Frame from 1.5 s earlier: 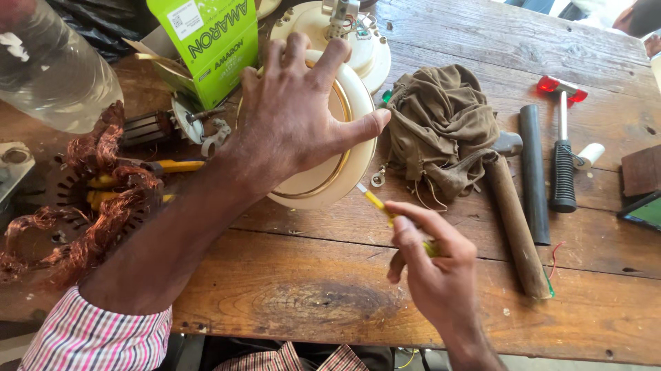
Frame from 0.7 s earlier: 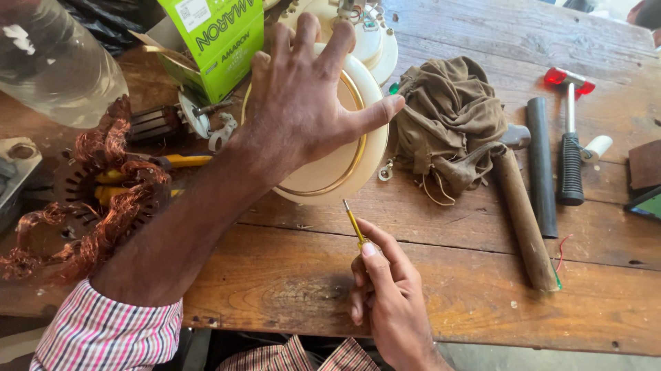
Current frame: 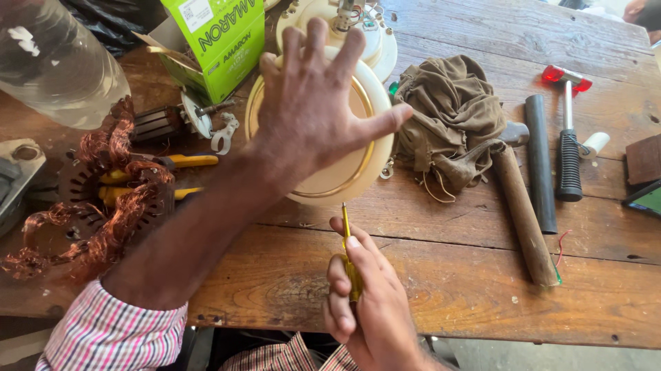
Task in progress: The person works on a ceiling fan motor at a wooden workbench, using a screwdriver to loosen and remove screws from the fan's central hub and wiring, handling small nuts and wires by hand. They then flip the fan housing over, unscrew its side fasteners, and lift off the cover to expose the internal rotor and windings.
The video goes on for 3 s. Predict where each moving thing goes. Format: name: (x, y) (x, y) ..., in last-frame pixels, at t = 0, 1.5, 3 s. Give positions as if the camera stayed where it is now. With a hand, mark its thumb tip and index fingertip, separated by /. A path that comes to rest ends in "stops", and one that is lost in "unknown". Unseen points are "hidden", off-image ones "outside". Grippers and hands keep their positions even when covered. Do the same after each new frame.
cream fan cover with gold ring: (320, 127) (331, 144) (323, 130)
small yellow screwdriver: (349, 253) (446, 58) (385, 227)
left hand: (401, 121)/(354, 42) (424, 162)/(386, 66) (393, 81)/(329, 16)
right hand: (358, 244)/(334, 223) (421, 55)/(455, 41) (378, 227)/(370, 204)

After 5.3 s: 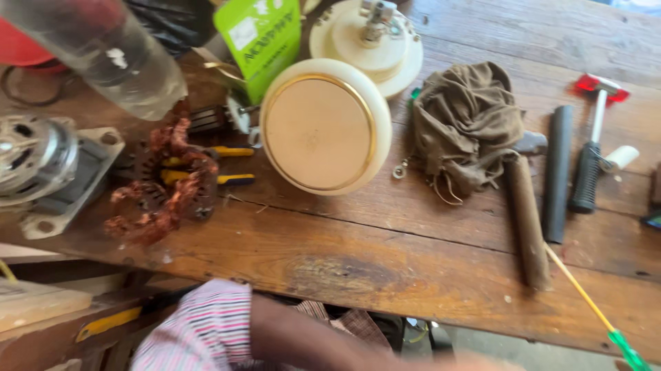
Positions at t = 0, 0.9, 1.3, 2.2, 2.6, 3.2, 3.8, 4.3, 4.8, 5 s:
cream fan cover with gold ring: (323, 128) (323, 128) (323, 128) (353, 151) (355, 152) stops
small yellow screwdriver: hidden (444, 166) (432, 170) (450, 169) (447, 167) (450, 174) (436, 181) (446, 183) stops
long green-handled screwdriver: hidden (251, 99) (190, 173) (176, 96) (185, 144) (189, 138) (211, 185) (189, 171) (199, 183) (210, 199)
right hand: (611, 320)/(630, 315) (425, 152)/(427, 147) (410, 160)/(414, 152) (429, 158)/(431, 149) (427, 153)/(431, 145) (429, 166)/(431, 155) (424, 167)/(429, 161) (423, 180)/(427, 170) stops

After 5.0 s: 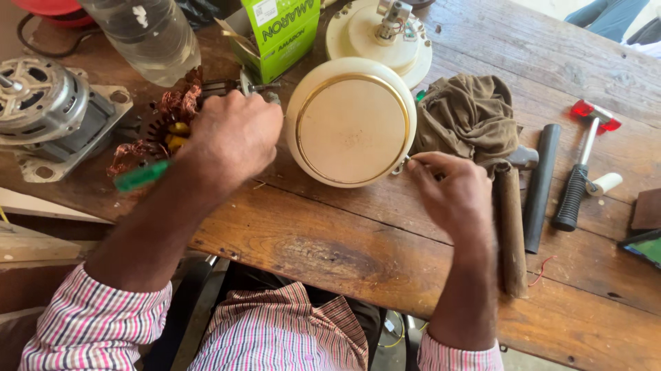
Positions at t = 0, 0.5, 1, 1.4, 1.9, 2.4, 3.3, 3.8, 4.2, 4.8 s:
small yellow screwdriver: (431, 171) (426, 172) (417, 175) (437, 146) (443, 145) (436, 158) (424, 159) (418, 160) (423, 167) (425, 171)
long green-handled screwdriver: (192, 155) (194, 155) (194, 164) (195, 147) (201, 154) (192, 142) (174, 155) (219, 147) (216, 142) (224, 135)
left hand: (257, 137)/(250, 133) (273, 130)/(255, 134) (257, 132)/(254, 134) (274, 130)/(257, 131) (268, 126)/(265, 126) (274, 124)/(258, 127) (265, 118)/(259, 120) (270, 130)/(268, 123) (261, 132)/(267, 124) (273, 127)/(271, 119)
right hand: (410, 164)/(414, 157) (406, 170)/(408, 164) (402, 164)/(404, 159) (430, 145)/(430, 136) (427, 130)/(429, 129) (419, 152)/(425, 147) (412, 153)/(414, 148) (416, 161)/(417, 160) (420, 175)/(415, 162) (421, 175)/(418, 163)

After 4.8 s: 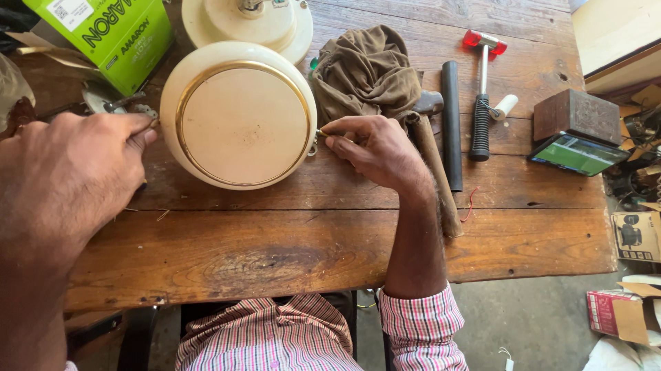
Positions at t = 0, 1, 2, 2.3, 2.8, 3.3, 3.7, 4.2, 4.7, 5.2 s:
cream fan cover with gold ring: (239, 117) (236, 120) (240, 117) (256, 112) (272, 113) (276, 117) (281, 119) (284, 122) (274, 125) (268, 127)
small yellow screwdriver: (333, 136) (343, 145) hidden hidden (357, 117) (351, 113) (348, 108) (352, 120) (354, 127) (353, 139)
long green-handled screwdriver: (83, 163) (74, 181) (61, 249) (72, 246) (99, 218) (120, 201) (104, 201) (110, 193) (78, 173) (87, 189)
left hand: (143, 136)/(142, 126) (137, 145)/(136, 141) (152, 181)/(141, 187) (174, 159)/(157, 164) (185, 151)/(181, 141) (194, 146)/(193, 144) (182, 146)/(181, 143) (188, 149)/(190, 148) (187, 144)/(179, 137) (176, 155)/(169, 156)
right hand: (329, 142)/(324, 130) (323, 144)/(323, 130) (325, 157)/(323, 162) (286, 187)/(291, 192) (363, 117)/(358, 106) (353, 107)/(351, 96) (360, 104)/(357, 93) (358, 114)/(357, 102) (353, 118)/(355, 106) (341, 117)/(341, 109)

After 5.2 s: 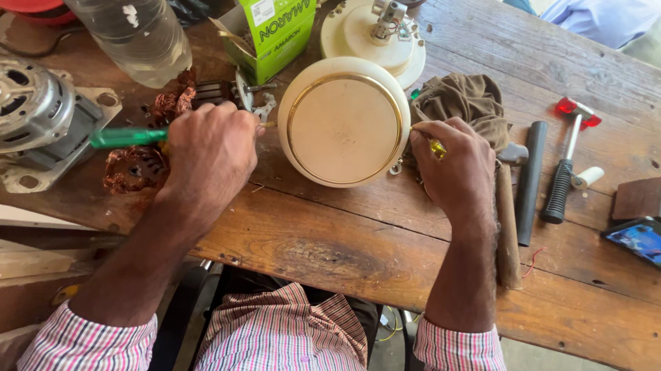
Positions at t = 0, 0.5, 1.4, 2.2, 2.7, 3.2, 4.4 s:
cream fan cover with gold ring: (344, 124) (341, 123) (352, 127) (351, 130) (434, 255) (449, 260) (507, 152)
small yellow screwdriver: (434, 146) (422, 149) (487, 188) (457, 252) stops
long green-handled screwdriver: (181, 134) (182, 154) (477, 159) (480, 207) stops
left hand: (254, 129)/(247, 129) (247, 137)/(244, 143) (331, 123)/(300, 69) (326, 135)/(301, 93) (375, 277)/(373, 269) (412, 280)/(413, 287) (338, 246)/(336, 228)
right hand: (413, 133)/(415, 126) (415, 143)/(419, 142) (472, 179)/(495, 164) (390, 157)/(410, 126) (490, 247)/(484, 220) (500, 277)/(484, 256) (521, 223)/(531, 212)

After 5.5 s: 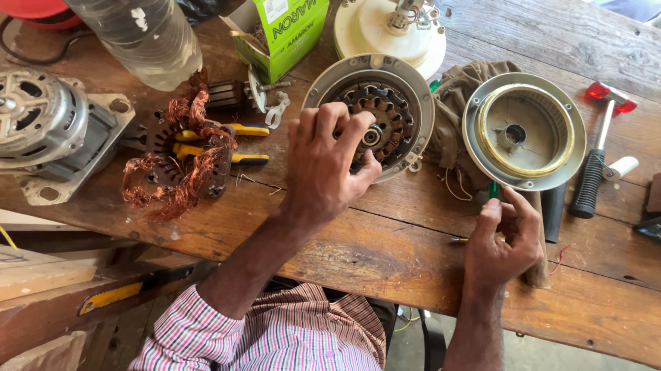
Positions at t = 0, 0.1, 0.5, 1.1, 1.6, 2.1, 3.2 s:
fan motor housing with dark stator: (369, 118) (369, 119) (369, 119) (364, 118) (354, 114) stops
left hand: (378, 149)/(372, 111) (379, 149)/(373, 113) (384, 148)/(373, 112) (381, 146)/(370, 112) (377, 180)/(379, 162) (467, 174)/(466, 149) (478, 111)/(475, 135)

